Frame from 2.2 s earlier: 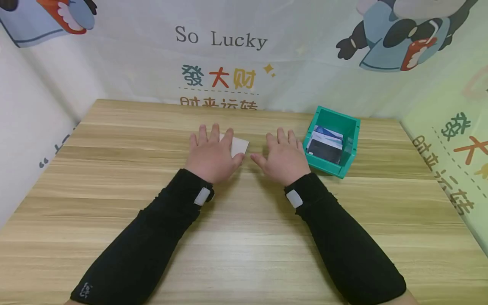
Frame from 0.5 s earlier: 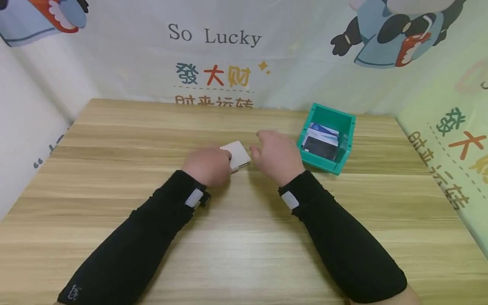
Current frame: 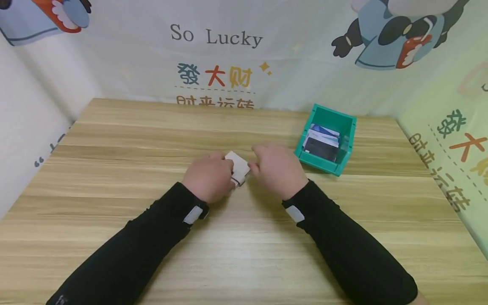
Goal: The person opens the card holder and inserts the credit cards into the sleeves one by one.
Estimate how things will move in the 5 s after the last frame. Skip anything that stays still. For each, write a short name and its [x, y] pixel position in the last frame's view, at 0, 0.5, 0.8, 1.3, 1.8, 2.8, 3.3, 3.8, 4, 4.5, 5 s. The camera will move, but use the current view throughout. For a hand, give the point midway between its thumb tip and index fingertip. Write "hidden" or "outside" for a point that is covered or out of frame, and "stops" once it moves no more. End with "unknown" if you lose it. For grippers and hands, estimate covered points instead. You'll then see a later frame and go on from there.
cream card holder: [234, 169] [238, 186] [239, 192] [239, 193] [238, 193] [238, 194] [239, 193] stops
left hand: [226, 177] [229, 186] [232, 191] [234, 191] [234, 191] [233, 190] [235, 188] [235, 187] [238, 192] [247, 191] [246, 192]
right hand: [246, 159] [237, 185] [236, 190] [236, 190] [237, 189] [236, 189] [244, 191] [254, 189] stops

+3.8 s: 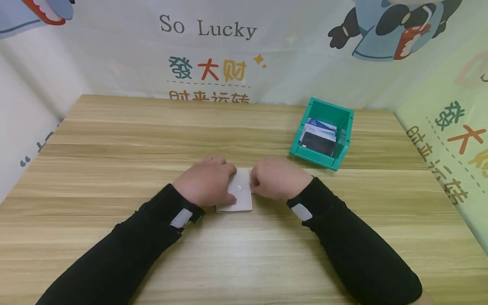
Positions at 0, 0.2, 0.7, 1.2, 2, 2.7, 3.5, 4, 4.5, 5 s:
cream card holder: [236, 190] [238, 190] [240, 192] [239, 190] [231, 187] [228, 180] stops
left hand: [230, 184] [234, 189] [243, 189] [242, 190] [221, 171] [207, 166] [208, 180] stops
right hand: [249, 186] [251, 185] [250, 184] [250, 183] [248, 181] [252, 178] [257, 172] [303, 136] [305, 144] [308, 144]

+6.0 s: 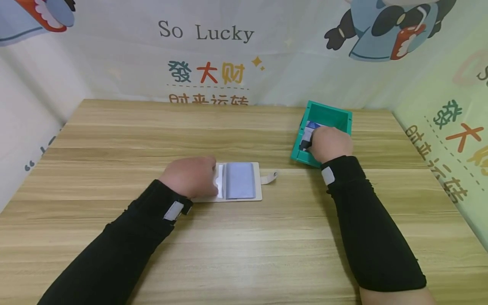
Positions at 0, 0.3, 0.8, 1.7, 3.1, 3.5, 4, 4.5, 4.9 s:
black credit card: [307, 145] [307, 145] [308, 145] [308, 144] [275, 136] [252, 147] [238, 154] [230, 155] [217, 162]
left hand: [207, 182] [207, 182] [207, 182] [208, 182] [221, 149] [225, 144] [226, 144] [221, 144] [213, 150]
right hand: [304, 149] [304, 149] [303, 149] [302, 140] [270, 123] [249, 137] [239, 144] [235, 152] [239, 174]

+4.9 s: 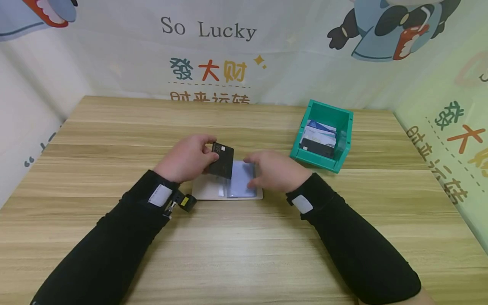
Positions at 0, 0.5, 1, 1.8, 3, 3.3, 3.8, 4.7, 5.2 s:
black credit card: [219, 160] [216, 167] [216, 172] [223, 176] [234, 178] [236, 178] stops
left hand: [214, 149] [211, 155] [212, 158] [217, 163] [223, 166] stops

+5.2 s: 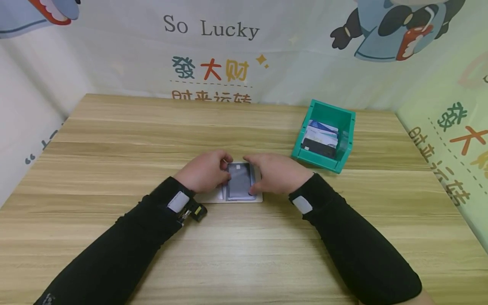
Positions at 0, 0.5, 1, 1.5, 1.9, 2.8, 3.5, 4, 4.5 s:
cream card holder: [229, 185] [228, 184] [229, 186] [229, 184] [228, 183] [232, 180] [238, 182] stops
black credit card: [239, 180] [239, 180] [234, 178] [227, 176] [221, 174] [217, 177] [223, 180] stops
left hand: [227, 167] [228, 167] [236, 167] [227, 161] [222, 160] [214, 163] [216, 170] stops
right hand: [241, 173] [240, 163] [236, 162] [237, 177] [240, 185] [247, 182] [270, 150] [303, 134] [307, 146]

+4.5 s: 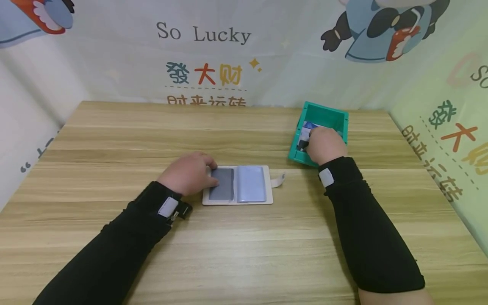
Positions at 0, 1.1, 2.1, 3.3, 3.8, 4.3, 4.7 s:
black credit card: [304, 146] [303, 149] [303, 148] [307, 144] [312, 126] [287, 131] [259, 150]
right hand: [302, 147] [299, 150] [299, 147] [303, 131] [313, 118] [284, 122] [259, 144]

